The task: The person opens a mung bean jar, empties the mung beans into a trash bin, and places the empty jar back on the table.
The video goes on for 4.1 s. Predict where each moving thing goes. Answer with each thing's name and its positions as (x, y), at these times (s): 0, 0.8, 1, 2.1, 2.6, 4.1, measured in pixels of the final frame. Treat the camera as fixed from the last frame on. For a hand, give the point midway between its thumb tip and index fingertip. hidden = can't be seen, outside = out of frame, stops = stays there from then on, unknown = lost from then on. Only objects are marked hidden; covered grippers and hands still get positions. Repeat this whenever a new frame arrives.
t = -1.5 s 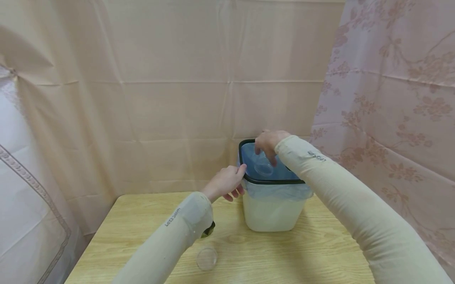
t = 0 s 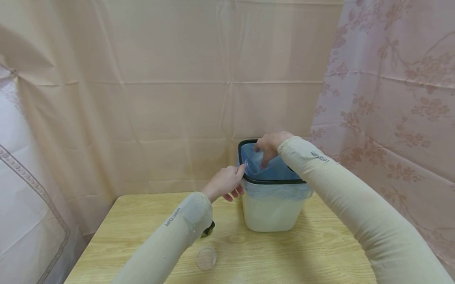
open clear plastic jar: (262, 158) (261, 159) (261, 159) (264, 160) (264, 159) (273, 156)
right hand: (259, 160) (259, 161) (259, 161) (262, 159) (261, 158) (271, 151)

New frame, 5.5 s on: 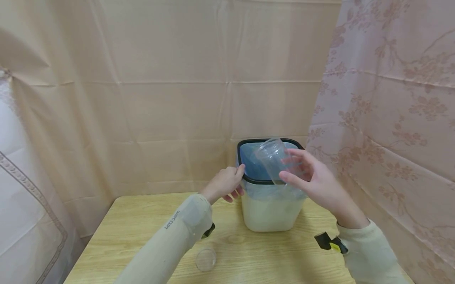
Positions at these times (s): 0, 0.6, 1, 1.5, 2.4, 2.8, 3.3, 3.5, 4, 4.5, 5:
open clear plastic jar: (277, 162) (281, 172) (278, 180) (269, 193) (264, 207) (263, 215) (259, 223) (258, 227) (256, 231) (255, 234) (255, 237)
right hand: (283, 162) (288, 171) (282, 174) (270, 189) (263, 204) (262, 211) (259, 222) (257, 225) (255, 227) (254, 230) (254, 233)

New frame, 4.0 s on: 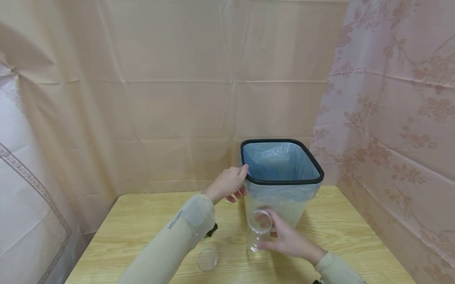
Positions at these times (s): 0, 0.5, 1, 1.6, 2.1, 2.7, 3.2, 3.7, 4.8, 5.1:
open clear plastic jar: (259, 232) (258, 235) (258, 238) (259, 241) stops
right hand: (258, 228) (257, 231) (257, 234) (258, 237) (259, 238) (259, 238) (260, 237) (262, 236) (265, 226) (262, 224)

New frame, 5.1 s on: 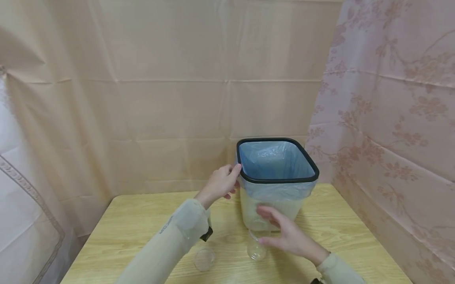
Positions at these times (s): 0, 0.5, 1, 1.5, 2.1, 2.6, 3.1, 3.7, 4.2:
left hand: (241, 171) (233, 171) (212, 178) (194, 194) (192, 213) (196, 217) (200, 218) (200, 219) (201, 222)
right hand: (259, 223) (254, 219) (249, 217) (240, 215) (234, 218) (227, 223) (226, 224) (225, 226) (223, 228)

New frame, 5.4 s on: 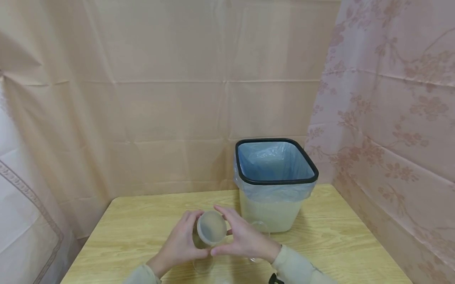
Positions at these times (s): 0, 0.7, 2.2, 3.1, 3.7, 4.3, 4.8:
lidded clear jar of mung beans: (208, 230) (211, 237) (210, 241) (211, 245) (211, 248) stops
left hand: (209, 232) (211, 238) (210, 239) (211, 244) (210, 247) stops
right hand: (213, 227) (213, 231) (214, 233) (215, 238) (214, 242) stops

